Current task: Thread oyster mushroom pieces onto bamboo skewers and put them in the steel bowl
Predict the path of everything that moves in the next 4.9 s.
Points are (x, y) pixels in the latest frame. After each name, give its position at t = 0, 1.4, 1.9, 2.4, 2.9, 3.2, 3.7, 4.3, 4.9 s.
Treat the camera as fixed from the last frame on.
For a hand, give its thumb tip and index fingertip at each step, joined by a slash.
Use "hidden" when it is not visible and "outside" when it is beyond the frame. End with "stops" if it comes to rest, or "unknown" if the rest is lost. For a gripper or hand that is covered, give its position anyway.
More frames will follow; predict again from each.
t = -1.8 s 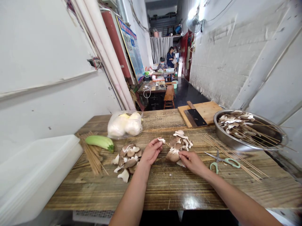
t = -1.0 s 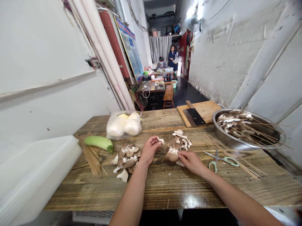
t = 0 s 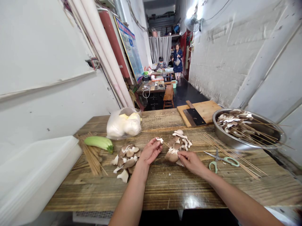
bamboo skewer with oyster mushrooms: (172, 154) (171, 155) (170, 155) (182, 138) (177, 145) (173, 152) (171, 155) (171, 156) (172, 153)
small oyster mushroom piece: (160, 140) (163, 143) (166, 148) hidden hidden hidden hidden hidden hidden
thin oyster mushroom piece: hidden hidden hidden hidden (166, 146) (158, 141) (159, 142) (160, 141) (163, 138)
left hand: (160, 142)/(158, 138) (162, 143)/(161, 140) (167, 148)/(167, 143) (167, 146)/(166, 148) (168, 148)/(166, 147) (157, 141)/(156, 140) (158, 142)/(158, 136) (159, 141)/(157, 136) (163, 142)/(162, 141)
right hand: (178, 155)/(180, 163) (177, 157)/(180, 164) (177, 158)/(180, 165) (188, 142)/(187, 148) (183, 147)/(182, 152) (179, 153)/(181, 160) (177, 156)/(177, 163) (177, 156)/(177, 163) (178, 155)/(180, 161)

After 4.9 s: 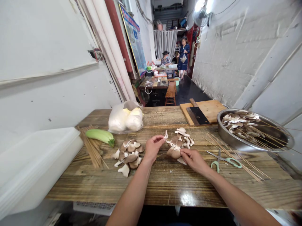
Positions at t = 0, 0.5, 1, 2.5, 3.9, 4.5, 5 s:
bamboo skewer with oyster mushrooms: (174, 151) (174, 150) (175, 150) (184, 137) (173, 151) stops
pale fan-shaped oyster mushroom piece: (182, 161) (182, 161) (182, 161) (183, 161) (164, 133) (160, 137) (157, 138)
left hand: (166, 139)/(165, 138) (165, 139)/(164, 137) (167, 141)/(168, 140) (184, 160)/(185, 157) (163, 137)/(161, 136) (159, 136)/(158, 135) (156, 136)/(157, 136)
right hand: (180, 153)/(182, 159) (181, 153)/(181, 160) (181, 153)/(181, 159) (191, 141)/(189, 146) (179, 153)/(180, 160) stops

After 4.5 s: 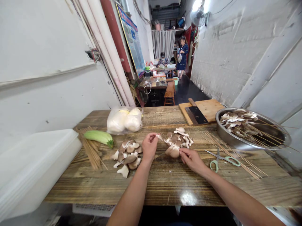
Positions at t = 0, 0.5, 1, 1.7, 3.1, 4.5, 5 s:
bamboo skewer with oyster mushrooms: (173, 150) (173, 150) (173, 150) (173, 151) (171, 150) (191, 130) (190, 131)
pale fan-shaped oyster mushroom piece: (159, 137) (156, 138) (160, 139) (162, 138) (167, 142) hidden hidden
beige oyster mushroom piece: hidden hidden hidden hidden hidden (180, 152) (163, 139)
left hand: (158, 136)/(157, 135) (155, 136)/(156, 136) (162, 140)/(161, 135) (162, 140)/(161, 137) (166, 141)/(165, 140) (179, 156)/(178, 156) (162, 142)/(162, 141)
right hand: (179, 152)/(179, 158) (179, 152)/(179, 158) (179, 152)/(179, 158) (179, 153)/(179, 159) (178, 153)/(178, 159) (195, 137)/(192, 139) (194, 138)/(192, 143)

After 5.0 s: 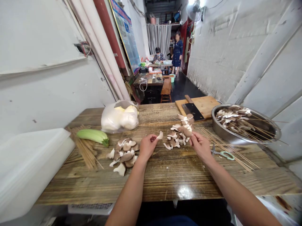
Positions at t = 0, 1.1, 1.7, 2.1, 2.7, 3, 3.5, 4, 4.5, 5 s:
bamboo skewer with oyster mushrooms: (186, 127) (172, 144) (170, 147) (170, 147) (170, 147) (169, 147) (169, 150) (168, 154) stops
left hand: (159, 139)/(159, 138) (157, 135)/(155, 134) (158, 136)/(158, 135) (157, 135)/(157, 134) (158, 136)/(159, 135) (154, 133)/(155, 133) (154, 140)/(154, 136) (155, 139)/(155, 134) (155, 137)/(155, 134) (154, 136)/(154, 133)
right hand: (191, 134)/(189, 140) (178, 146)/(180, 153) (177, 149)/(177, 155) (176, 150)/(176, 156) (176, 150)/(176, 156) (176, 150)/(177, 156) (176, 151)/(179, 159) stops

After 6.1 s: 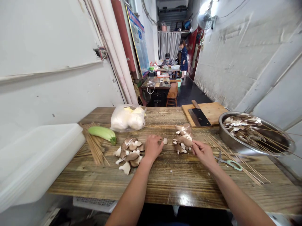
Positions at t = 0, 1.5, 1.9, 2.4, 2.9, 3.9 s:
bamboo skewer with oyster mushrooms: (185, 139) (176, 150) (175, 150) (175, 151) (175, 151) (176, 147)
beige oyster mushroom piece: (165, 141) (166, 141) (166, 139) (167, 139) (167, 140) (170, 136)
left hand: (162, 141)/(163, 139) (164, 138)/(164, 139) (165, 138)/(164, 138) (166, 139)/(165, 141) (166, 140)/(165, 140) (165, 136)/(167, 135)
right hand: (192, 144)/(189, 146) (183, 153)/(182, 158) (183, 154)/(182, 160) (182, 154)/(182, 160) (182, 154)/(182, 160) (182, 151)/(184, 158)

